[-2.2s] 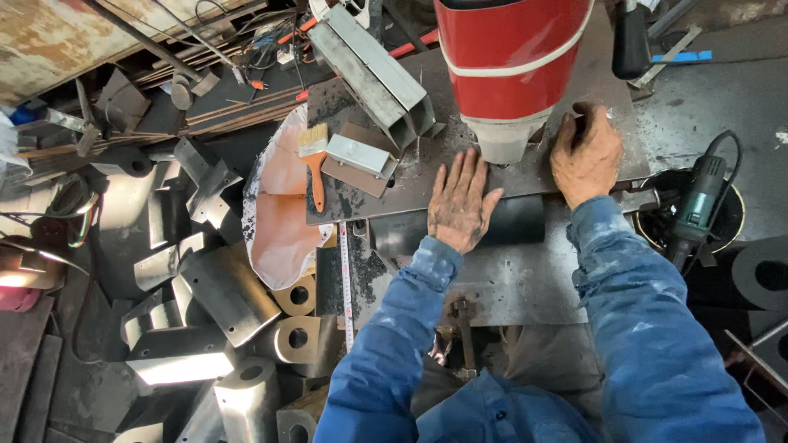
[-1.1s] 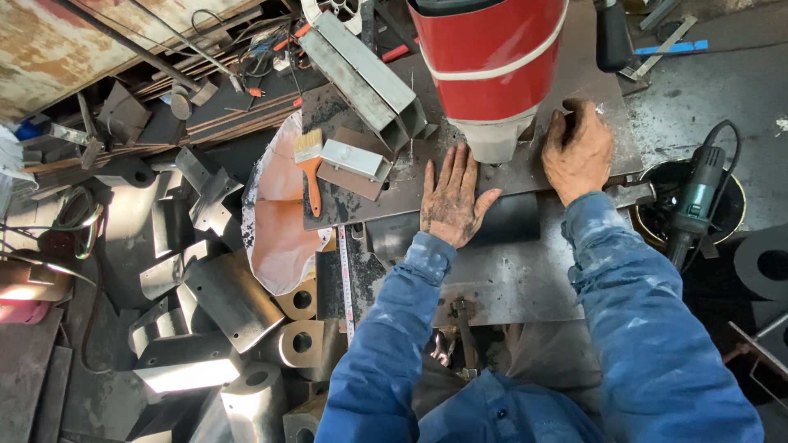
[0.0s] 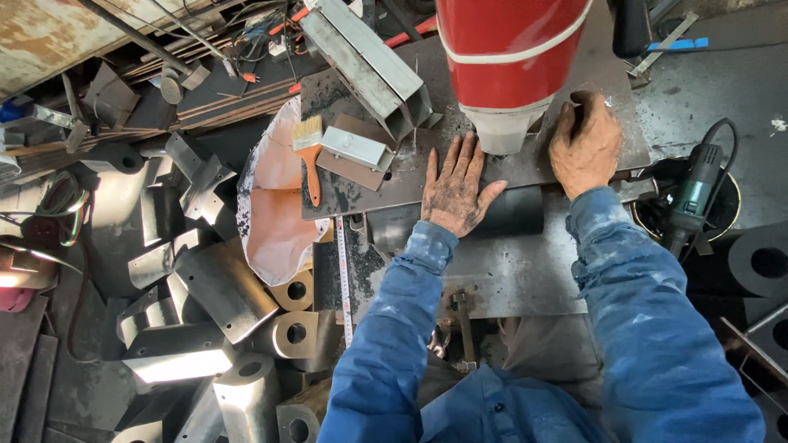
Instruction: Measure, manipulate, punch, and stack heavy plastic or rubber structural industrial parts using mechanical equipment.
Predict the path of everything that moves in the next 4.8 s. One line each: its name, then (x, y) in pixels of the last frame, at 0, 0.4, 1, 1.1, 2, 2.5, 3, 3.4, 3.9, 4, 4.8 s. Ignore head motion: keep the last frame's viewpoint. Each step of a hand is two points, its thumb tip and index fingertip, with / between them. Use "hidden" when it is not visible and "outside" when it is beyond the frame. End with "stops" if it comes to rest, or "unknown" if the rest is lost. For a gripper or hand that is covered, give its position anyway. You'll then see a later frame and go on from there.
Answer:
left hand: (505, 185)/(480, 144) (502, 179)/(483, 141) (497, 164)/(485, 158) (494, 161)/(484, 158) (461, 171)/(464, 162) (477, 184)/(465, 169) (479, 171)/(469, 167) (460, 173)/(457, 165) (482, 164)/(473, 159) (487, 159)/(474, 158) (476, 160)/(470, 154)

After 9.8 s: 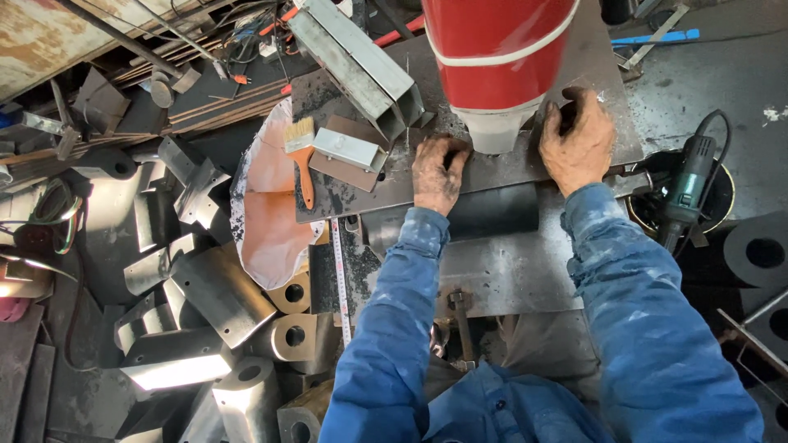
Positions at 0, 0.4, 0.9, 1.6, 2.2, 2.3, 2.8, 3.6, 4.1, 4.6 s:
left hand: (463, 151)/(462, 145) (492, 175)/(480, 152) (503, 177)/(482, 148) (503, 183)/(475, 150) (495, 183)/(469, 148) (490, 187)/(463, 150) (473, 199)/(426, 167) (484, 210)/(447, 167) (504, 205)/(466, 157) (502, 173)/(460, 132)

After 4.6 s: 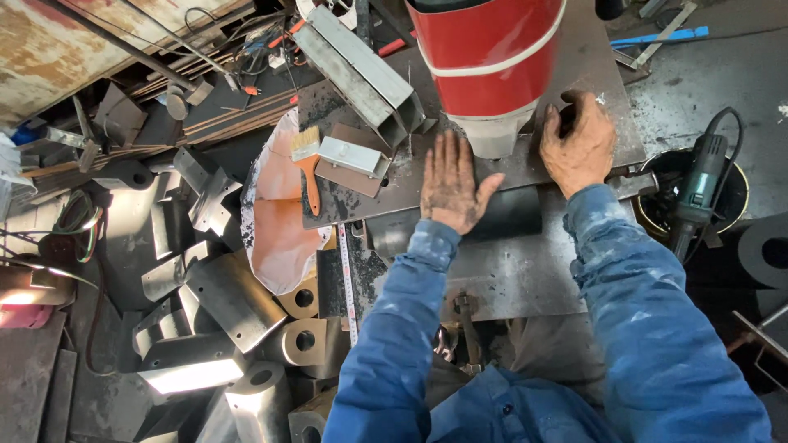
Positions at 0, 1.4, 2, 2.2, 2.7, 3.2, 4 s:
left hand: (502, 174)/(460, 135) (479, 201)/(473, 179) (456, 177)/(456, 169) (452, 173)/(448, 165) (446, 182)/(431, 162) (452, 172)/(442, 169) (449, 170)/(446, 163)

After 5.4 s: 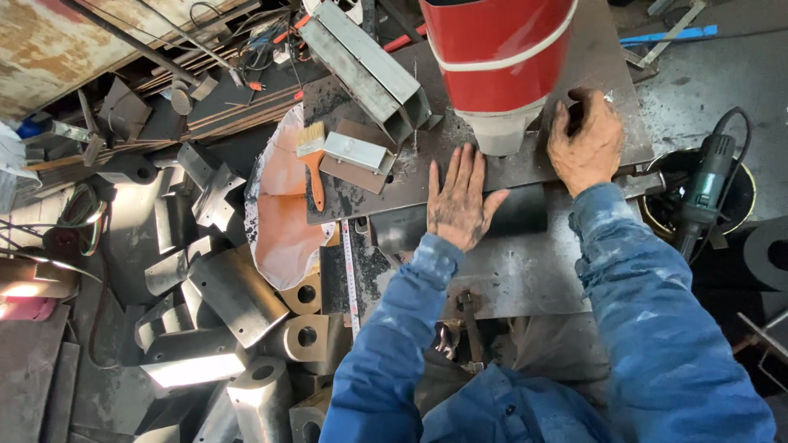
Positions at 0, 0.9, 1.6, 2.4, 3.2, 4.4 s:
left hand: (506, 192)/(477, 153) (490, 180)/(459, 146) (461, 163)/(454, 158) (459, 163)/(450, 161) (448, 168)/(442, 163) (427, 257)/(424, 247)

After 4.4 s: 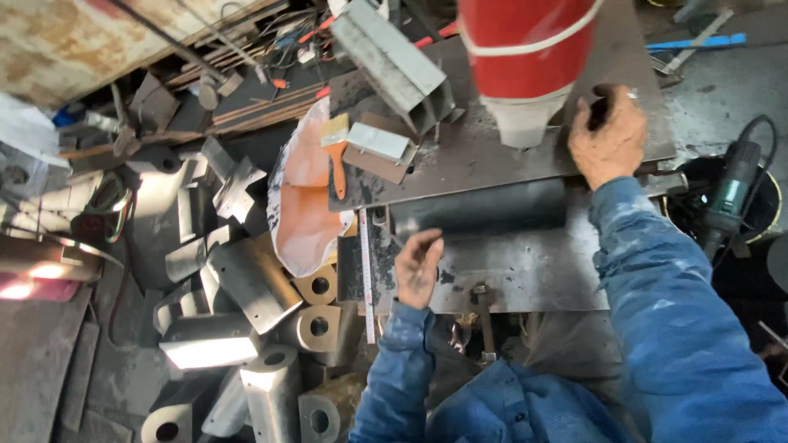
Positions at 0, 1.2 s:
small silver metal channel on brown base plate: (379, 144) (368, 131)
left hand: (441, 244)/(439, 235) (386, 159)/(370, 130)

